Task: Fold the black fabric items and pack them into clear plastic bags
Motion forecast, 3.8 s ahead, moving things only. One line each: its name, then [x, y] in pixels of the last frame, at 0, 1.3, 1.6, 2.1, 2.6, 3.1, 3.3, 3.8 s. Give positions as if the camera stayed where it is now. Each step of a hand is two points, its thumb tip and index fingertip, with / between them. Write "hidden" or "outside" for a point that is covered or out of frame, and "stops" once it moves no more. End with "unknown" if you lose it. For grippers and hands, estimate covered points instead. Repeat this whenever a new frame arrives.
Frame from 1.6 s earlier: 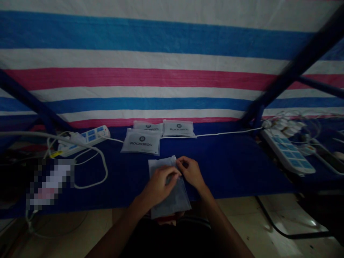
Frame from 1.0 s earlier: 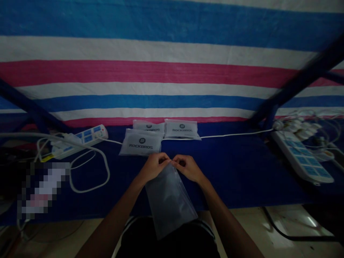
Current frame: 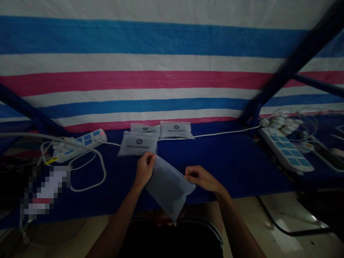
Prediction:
clear plastic zip bag with white label: [169, 186] [162, 166] [170, 168] [171, 163] [175, 142] stops
folded black fabric item: [167, 188] [162, 172] [168, 173] [168, 167] [172, 145] stops
left hand: [155, 155]/[155, 159] [146, 169]/[150, 164] [149, 168]/[154, 168] [146, 162]/[155, 164] [148, 164]/[151, 156] [152, 162]/[154, 154] [153, 167]/[154, 156] [159, 178]/[156, 161]
right hand: [183, 178]/[190, 181] [191, 164]/[192, 160] [185, 171]/[183, 171] [182, 164]/[184, 171] [187, 149]/[192, 141] [181, 156]/[184, 143] [181, 156]/[188, 142] [169, 178]/[170, 160]

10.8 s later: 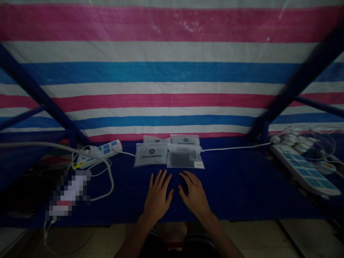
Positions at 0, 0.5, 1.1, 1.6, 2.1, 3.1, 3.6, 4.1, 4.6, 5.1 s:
clear plastic zip bag with white label: [185, 156] [184, 156] [185, 158] [184, 158] [187, 171] [181, 195] [183, 198] [182, 200] stops
folded black fabric item: [182, 159] [181, 158] [181, 160] [181, 161] [184, 174] [179, 199] [180, 202] [179, 204] [177, 205] [176, 204]
left hand: [170, 189]/[172, 175] [171, 188]/[173, 175] [170, 188]/[172, 175] [169, 186]/[172, 175] [163, 182]/[164, 174] [164, 181]/[164, 187] [163, 180]/[164, 187] [163, 179]/[163, 188] [161, 178]/[161, 187] [159, 178]/[160, 187]
right hand: [182, 184]/[180, 172] [184, 176]/[189, 162] [190, 176]/[194, 164] [191, 175]/[193, 165] [196, 191]/[195, 183] [193, 187]/[192, 191] [165, 177]/[162, 176] [166, 179]/[164, 181] [181, 180]/[180, 184] [198, 184]/[199, 189]

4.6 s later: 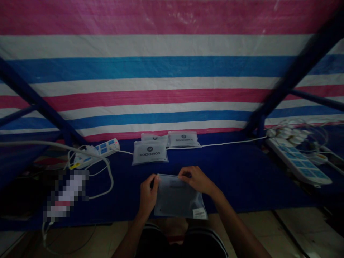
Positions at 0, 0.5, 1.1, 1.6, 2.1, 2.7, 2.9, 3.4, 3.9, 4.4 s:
clear plastic zip bag with white label: [180, 196] [178, 196] [176, 200] [178, 187] [177, 183] [180, 183] [180, 184] [181, 184] [182, 187] [184, 190]
folded black fabric item: [176, 201] [175, 200] [173, 203] [175, 189] [175, 185] [176, 184] [176, 184] [178, 185] [181, 188] [184, 190]
left hand: [159, 176]/[160, 184] [158, 175]/[159, 184] [158, 175]/[159, 183] [153, 174]/[157, 168] [161, 179]/[164, 175] [163, 179]/[164, 173] [164, 180]/[165, 172] [166, 182]/[168, 174] [169, 188]/[174, 177] [170, 190]/[176, 177]
right hand: [179, 176]/[179, 180] [196, 180]/[198, 185] [194, 183]/[195, 188] [201, 179]/[201, 185] [195, 193]/[197, 203] [196, 177]/[193, 178] [191, 177]/[188, 179] [189, 176]/[188, 180] [185, 180]/[185, 184] [185, 182]/[187, 187]

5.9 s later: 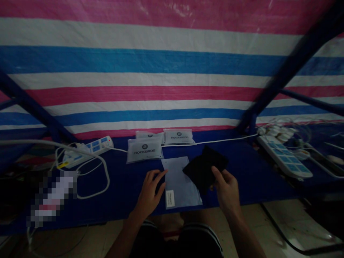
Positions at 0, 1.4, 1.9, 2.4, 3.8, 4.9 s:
clear plastic zip bag with white label: [180, 182] [180, 182] [180, 182] [180, 182] [174, 182] [173, 190]
folded black fabric item: [205, 169] [124, 173] [120, 171] [117, 170] [115, 177] [115, 177]
left hand: [164, 182]/[168, 171] [132, 187]/[132, 174] [127, 184]/[128, 172] [121, 185]/[123, 174] [163, 202]/[167, 189] [161, 215]/[169, 195]

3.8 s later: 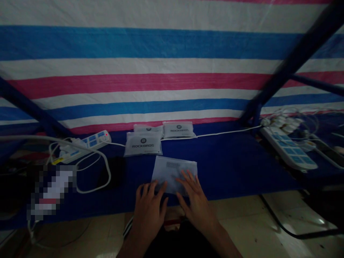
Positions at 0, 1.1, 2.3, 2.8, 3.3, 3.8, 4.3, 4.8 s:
clear plastic zip bag with white label: [174, 176] [173, 184] [169, 178] [169, 178] [169, 178] [169, 183] [172, 187] [184, 178]
left hand: [163, 196]/[167, 183] [161, 208]/[169, 189] [174, 188]/[178, 173] [174, 187]/[178, 173] [175, 188]/[178, 173] [183, 203]/[179, 177] [183, 209]/[182, 183] [176, 207]/[183, 188]
right hand: [179, 192]/[176, 179] [192, 204]/[189, 184] [186, 190]/[180, 186] [186, 189]/[180, 188] [186, 189]/[180, 187] [191, 182]/[192, 170] [188, 173]/[189, 170] [202, 174]/[204, 178]

